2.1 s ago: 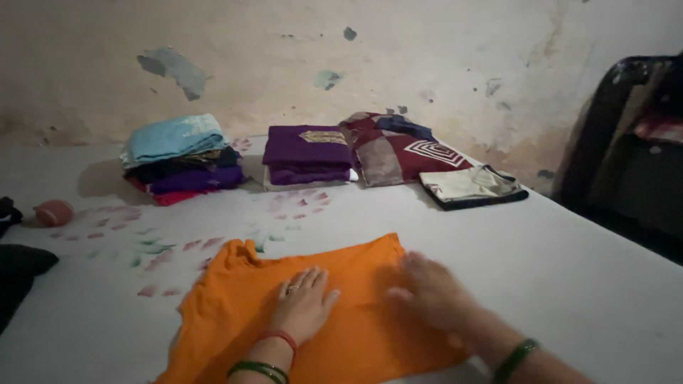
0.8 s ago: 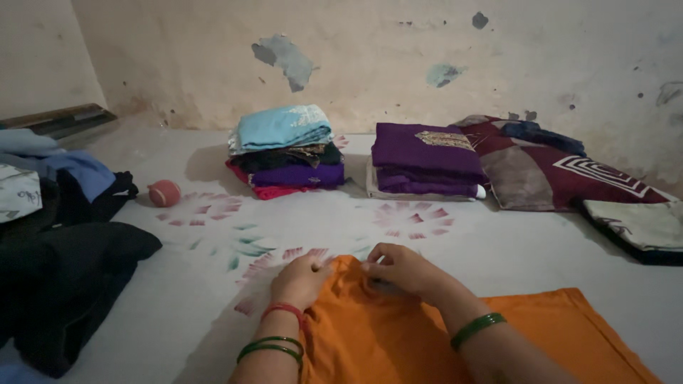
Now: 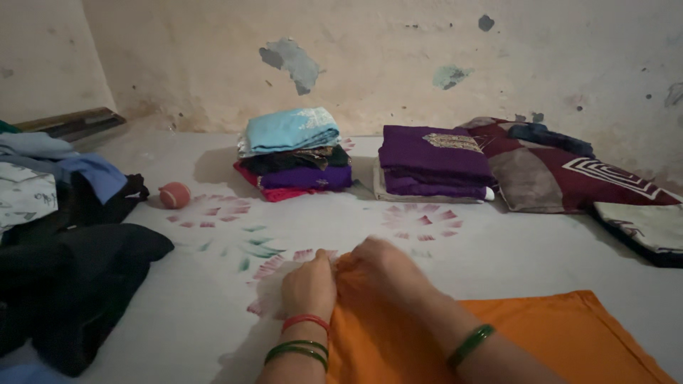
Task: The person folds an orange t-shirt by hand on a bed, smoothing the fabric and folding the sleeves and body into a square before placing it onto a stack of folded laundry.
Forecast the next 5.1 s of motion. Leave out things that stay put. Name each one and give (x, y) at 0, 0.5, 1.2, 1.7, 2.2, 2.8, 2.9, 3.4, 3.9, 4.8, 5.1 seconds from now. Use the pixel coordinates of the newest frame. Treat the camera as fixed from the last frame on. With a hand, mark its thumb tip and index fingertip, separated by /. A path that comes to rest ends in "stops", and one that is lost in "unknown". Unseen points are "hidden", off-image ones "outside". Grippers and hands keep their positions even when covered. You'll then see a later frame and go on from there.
orange t-shirt: (470, 350) (468, 355) (464, 379) outside outside outside outside outside outside outside outside
left hand: (324, 266)/(320, 262) (331, 261)/(330, 264) (357, 304)/(348, 285) (380, 323)/(357, 288) (448, 341)/(407, 292) (445, 342)/(404, 294) (459, 354)/(413, 303) outside outside outside outside
right hand: (363, 271)/(354, 261) (353, 286)/(351, 262) (380, 280)/(374, 248) (463, 345)/(460, 300) (544, 331)/(540, 295) outside/(624, 351) outside/(654, 351) outside outside outside outside

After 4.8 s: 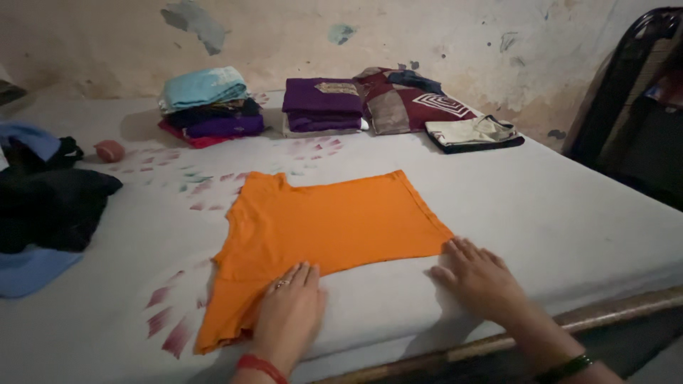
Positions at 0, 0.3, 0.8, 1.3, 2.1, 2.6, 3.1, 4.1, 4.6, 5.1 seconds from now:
orange t-shirt: (318, 229) (319, 231) (322, 219) (328, 215) (324, 214) (328, 208) (333, 209) (329, 209) (327, 205) (324, 212)
left hand: (322, 291)/(313, 268) (289, 297)/(291, 289) (270, 243)/(272, 242) (280, 216)/(276, 211) (356, 248)/(336, 219) (240, 246)/(239, 217) (236, 229)/(217, 218) (234, 239)/(236, 248) (224, 238)/(209, 216) (272, 219)/(276, 216)
right hand: (439, 280)/(443, 253) (450, 254)/(446, 241) (439, 212)/(436, 208) (419, 198)/(419, 196) (386, 234)/(395, 209) (326, 233)/(320, 227) (278, 225)/(266, 207) (313, 243)/(306, 239) (320, 240)/(310, 236) (412, 199)/(407, 187)

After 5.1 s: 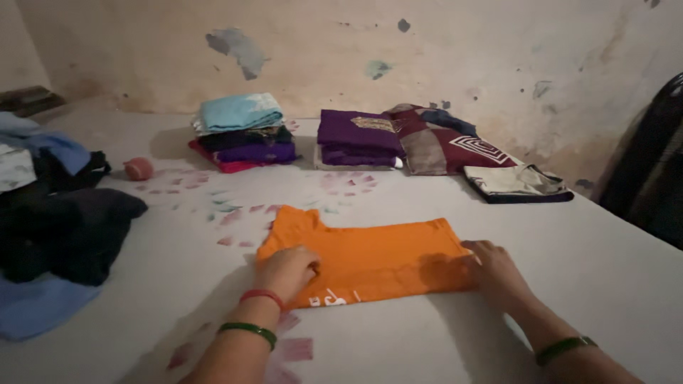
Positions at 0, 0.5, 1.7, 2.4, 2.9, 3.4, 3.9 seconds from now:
left hand: (311, 271)/(316, 267) (317, 265)/(314, 251) (372, 297)/(356, 263) (266, 252)/(259, 248) (269, 247)/(269, 242) (262, 277)/(262, 271) (285, 263)/(291, 254)
right hand: (470, 262)/(463, 247) (463, 267)/(465, 263) (429, 296)/(441, 265) (306, 257)/(310, 247) (318, 251)/(319, 244) (310, 281)/(309, 275) (313, 272)/(310, 268)

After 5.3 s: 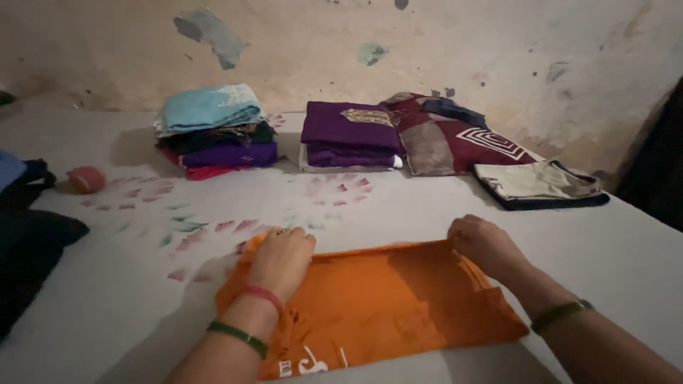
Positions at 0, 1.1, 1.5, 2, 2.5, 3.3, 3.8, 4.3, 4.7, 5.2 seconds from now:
orange t-shirt: (368, 302) (360, 309) (360, 320) (363, 316) (355, 323) (370, 324) (360, 330) (359, 326) (365, 326) (366, 324)
left hand: (302, 250)/(305, 250) (373, 319)/(343, 273) (223, 264)/(221, 257) (236, 274)/(241, 271) (225, 262)/(226, 257) (241, 304)/(234, 292) (238, 281)/(253, 288) (248, 295)/(262, 301) (242, 335)/(256, 282) (241, 279)/(231, 284)
right hand: (457, 243)/(452, 239) (420, 302)/(433, 271) (324, 268)/(325, 259) (297, 279)/(308, 267) (268, 261)/(264, 279) (285, 286)/(284, 282) (293, 366)/(271, 345) (285, 278)/(285, 289) (287, 276)/(290, 286) (288, 276)/(288, 282)

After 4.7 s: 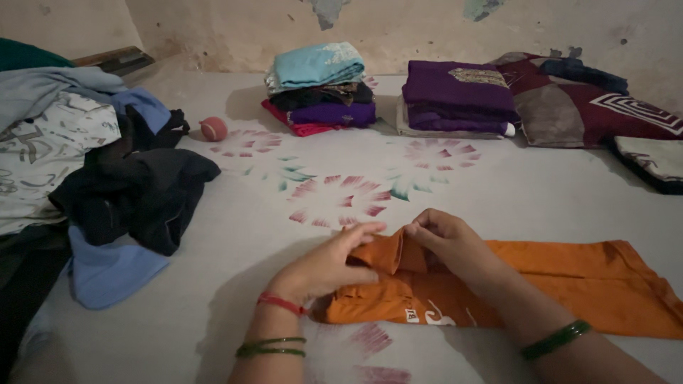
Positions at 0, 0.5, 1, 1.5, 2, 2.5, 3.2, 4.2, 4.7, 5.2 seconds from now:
orange t-shirt: (496, 284) (494, 283) (493, 284) (497, 278) (478, 274) (471, 277) (493, 278) (407, 269) (414, 271) (533, 199)
left hand: (373, 273)/(380, 228) (367, 224)/(354, 228) (359, 224)/(357, 200) (405, 268)/(381, 230) (408, 273)/(387, 233) (574, 273)/(529, 225) (413, 230)/(404, 220) (343, 274)/(337, 246) (336, 274)/(327, 257) (327, 268)/(319, 256)
right hand: (411, 226)/(410, 237) (410, 227)/(407, 233) (411, 231)/(402, 226) (434, 262)/(444, 229) (603, 265)/(599, 245) (603, 249)/(633, 268) (538, 182)/(534, 185) (451, 203)/(444, 211) (456, 247)/(462, 254) (519, 148)/(528, 130)

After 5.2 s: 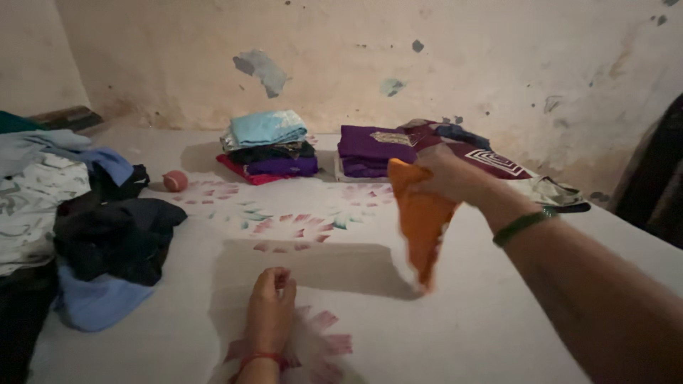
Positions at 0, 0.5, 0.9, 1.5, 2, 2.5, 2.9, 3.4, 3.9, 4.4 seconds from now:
orange t-shirt: (424, 219) (398, 282) (392, 287) (400, 285) (402, 287) (402, 286) (423, 271) (429, 259) (527, 238) (545, 184)
left hand: (291, 281)/(284, 273) (307, 278)/(303, 269) (382, 308)/(357, 272) (376, 319)/(351, 279) (369, 314)/(352, 281) (351, 290)/(340, 292) (373, 238)/(379, 240) (384, 237)/(388, 237) (471, 240)/(463, 216) (511, 186)/(488, 176)
right hand: (412, 187)/(417, 176) (414, 228)/(411, 220) (407, 270)/(406, 248) (473, 279)/(467, 283) (471, 292)/(465, 289) (465, 277)/(459, 293) (426, 290)/(400, 320) (468, 256)/(444, 252) (571, 231)/(551, 224) (594, 180)/(564, 195)

